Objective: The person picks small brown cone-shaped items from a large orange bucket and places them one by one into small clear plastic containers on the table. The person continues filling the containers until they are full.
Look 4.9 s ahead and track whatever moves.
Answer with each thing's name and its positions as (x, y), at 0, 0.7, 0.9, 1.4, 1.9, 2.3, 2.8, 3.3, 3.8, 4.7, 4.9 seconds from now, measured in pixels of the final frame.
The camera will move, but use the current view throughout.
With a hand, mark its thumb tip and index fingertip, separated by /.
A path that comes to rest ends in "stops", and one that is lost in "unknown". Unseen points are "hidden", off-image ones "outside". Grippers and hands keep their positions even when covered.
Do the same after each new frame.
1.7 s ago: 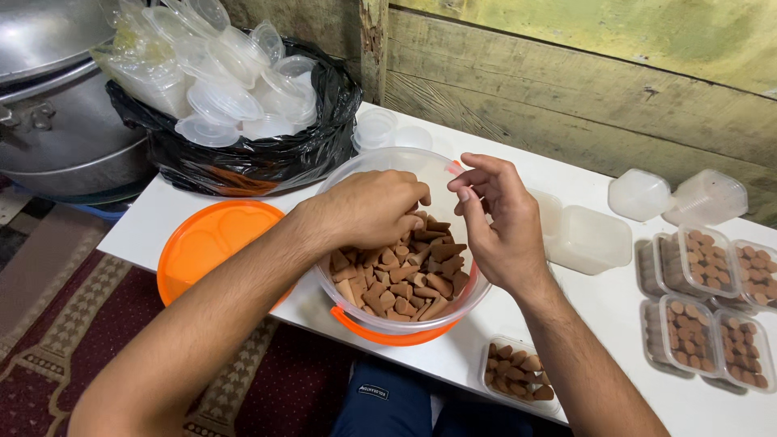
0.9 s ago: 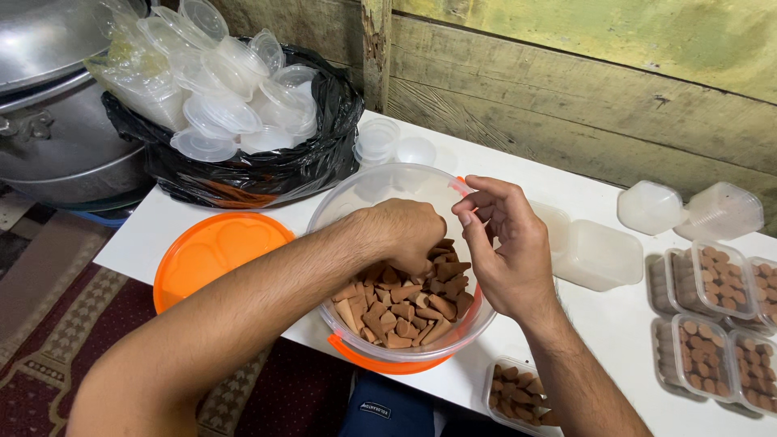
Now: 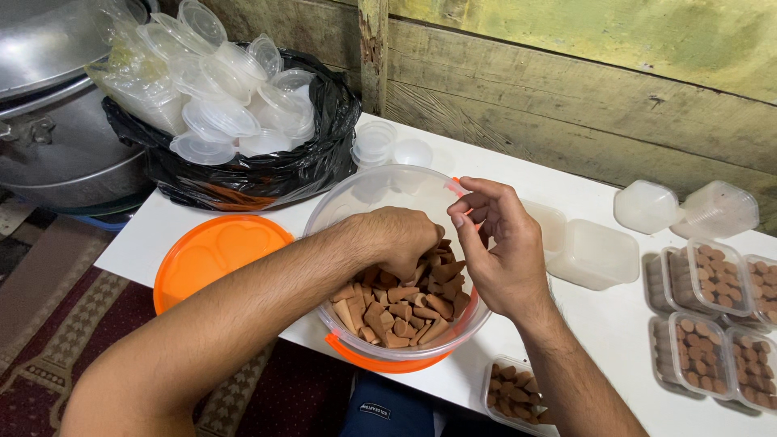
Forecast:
brown incense cone: hidden hidden hidden hidden hidden hidden hidden hidden (569, 422) (541, 406) (533, 400)
left hand: (411, 286)/(417, 255) (430, 268)/(426, 255) (426, 268)/(420, 258) (427, 266)/(425, 251) (426, 266)/(423, 254) (424, 269)/(428, 260) (377, 255)/(381, 240) (494, 326)/(506, 300) outside outside/(516, 356) outside/(517, 356)
right hand: (459, 216)/(461, 183) (459, 216)/(461, 185) (460, 216)/(460, 184) (458, 215)/(460, 184) (459, 217)/(460, 185) (459, 216)/(460, 184) (457, 215)/(458, 183) (540, 303)/(547, 279) (578, 434)/(580, 425) (564, 429)/(555, 419) (555, 424)/(550, 420)

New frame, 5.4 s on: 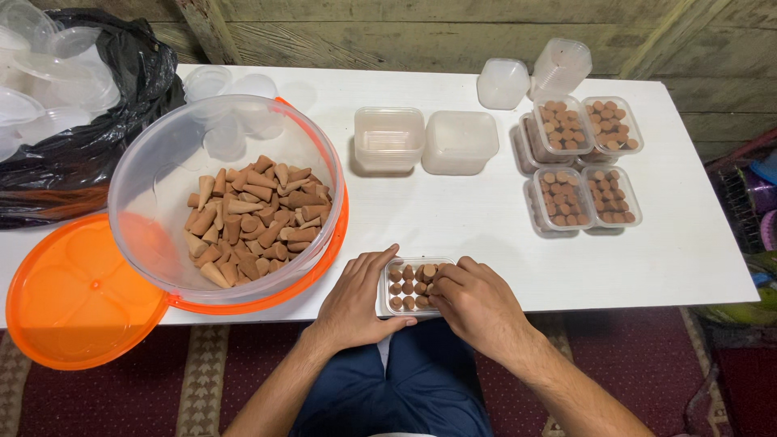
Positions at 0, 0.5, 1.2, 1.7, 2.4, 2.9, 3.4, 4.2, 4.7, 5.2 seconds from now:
brown incense cone: hidden hidden hidden hidden hidden hidden hidden hidden (367, 266) (445, 296)
left hand: (407, 322)/(397, 246) (411, 322)/(398, 247) (404, 313)/(395, 244) (404, 336)/(388, 270) (192, 192)/(204, 180) (220, 184)/(229, 178) (221, 186)/(229, 174) (218, 198)/(220, 182) (369, 275)/(379, 208) (433, 300)/(454, 225)
right hand: (439, 301)/(438, 295) (446, 294)/(445, 290) (450, 291)/(446, 284) (430, 275)/(431, 257) (237, 155)/(222, 144) (253, 171)/(237, 156) (254, 171)/(237, 156) (259, 144)/(246, 133) (425, 253)/(430, 230) (448, 307)/(451, 301)

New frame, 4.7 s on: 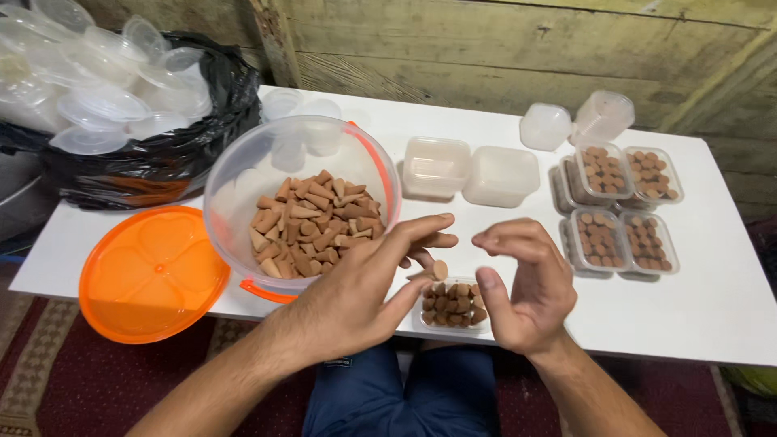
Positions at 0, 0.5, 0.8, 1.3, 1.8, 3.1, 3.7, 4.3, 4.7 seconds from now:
brown incense cone: (433, 272) (487, 313) (488, 309) (470, 321) stops
left hand: (432, 281)/(450, 222) (477, 317)/(504, 248) (461, 344)/(462, 259) (459, 349)/(463, 315) (458, 347)/(463, 317) (459, 350)/(460, 318) (459, 350)/(460, 315) (463, 349)/(468, 305) (467, 353)/(473, 304)
right hand: (484, 267)/(489, 248) (492, 324)/(497, 319) (496, 321)/(498, 317) (476, 325)/(484, 320) (475, 325)/(483, 324) (489, 328)/(474, 308) (474, 321)/(472, 304) (479, 324)/(480, 318) (483, 326)/(481, 317)

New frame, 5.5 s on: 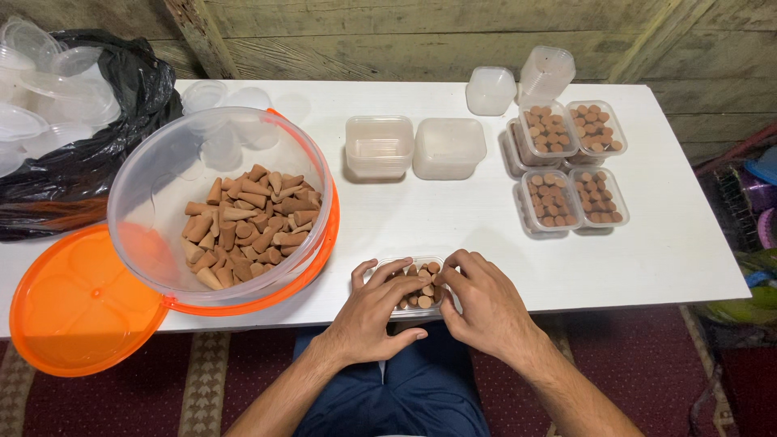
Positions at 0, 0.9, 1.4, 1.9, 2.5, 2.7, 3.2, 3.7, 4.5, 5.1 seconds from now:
brown incense cone: hidden hidden hidden hidden hidden hidden (256, 191) (403, 240) (439, 254) (410, 275)
left hand: (425, 336)/(427, 282) (372, 353)/(373, 321) (175, 213)/(211, 200) (226, 205)/(230, 197) (249, 205)/(247, 189) (254, 206)/(253, 195) (245, 208)/(239, 204) (402, 247)/(394, 240) (434, 346)/(421, 306) (434, 353)/(424, 309)
right hand: (446, 293)/(441, 284) (412, 262)/(399, 256) (269, 172)/(244, 165) (259, 169)/(233, 161) (267, 162)/(234, 154) (268, 161)/(233, 154) (287, 148)/(261, 137) (415, 253)/(421, 242) (449, 260)/(434, 249) (419, 276)/(419, 271)

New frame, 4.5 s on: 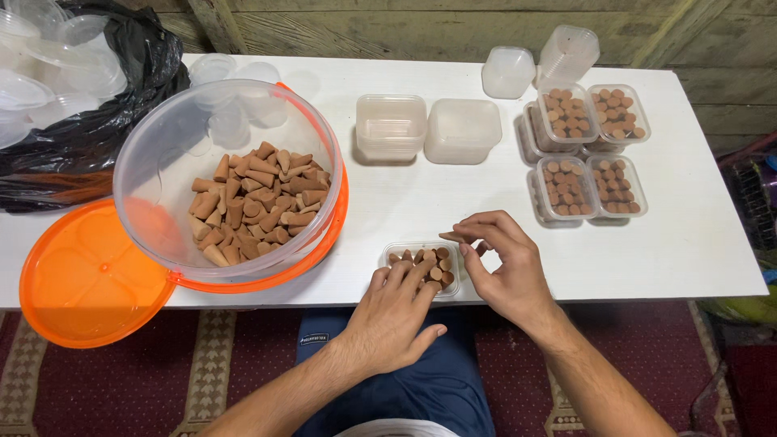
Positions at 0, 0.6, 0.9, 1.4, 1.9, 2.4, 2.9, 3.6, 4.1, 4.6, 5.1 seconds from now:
brown incense cone: (453, 237) (421, 257) (418, 259) (418, 259) (417, 256) (417, 255) hidden hidden hidden hidden hidden
left hand: (443, 330)/(432, 290) (443, 336)/(434, 292) (443, 336)/(435, 290) (442, 336)/(435, 294) (439, 337)/(437, 294) (407, 272)/(409, 258) (416, 268)/(412, 266) (417, 263)/(412, 263) (418, 265)/(419, 263) (416, 277)/(419, 268) (417, 268)/(420, 261)
right hand: (463, 243)/(448, 231) (431, 259)/(430, 254) (430, 257)/(426, 258) (428, 258)/(418, 259) (448, 267)/(431, 263) (441, 275)/(438, 269) (444, 268)/(439, 273) (429, 267)/(434, 268) (444, 272)/(443, 281) stops

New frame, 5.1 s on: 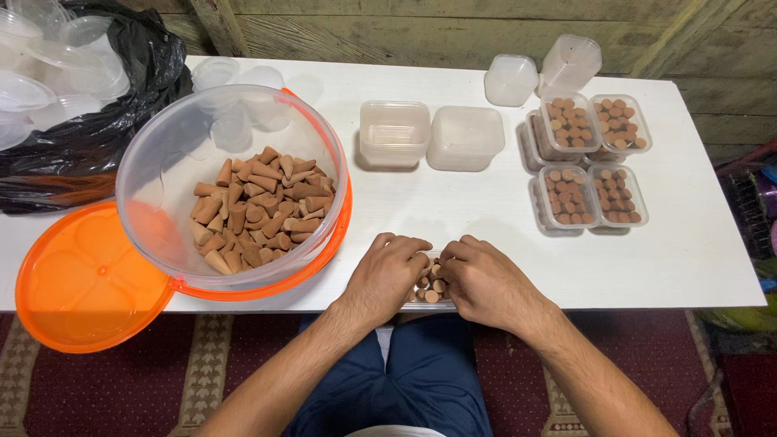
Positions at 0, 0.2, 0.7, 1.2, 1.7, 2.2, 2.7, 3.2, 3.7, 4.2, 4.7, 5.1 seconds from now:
left hand: (418, 275)/(421, 268) (423, 270)/(422, 266) (426, 272)/(422, 266) (412, 266)/(415, 261) (404, 270)/(406, 267) (403, 272)/(405, 269) (409, 276)/(411, 273) (420, 286)/(420, 281) stops
right hand: (450, 281)/(449, 289) (454, 283)/(451, 287) (465, 280)/(455, 276) (467, 278)/(455, 274) (448, 274)/(443, 269) (427, 272)/(431, 267) (436, 262)/(441, 256) (435, 263)/(442, 260) (437, 263)/(444, 264) (443, 267)/(443, 262) (446, 271)/(447, 267) (447, 272)/(445, 270)

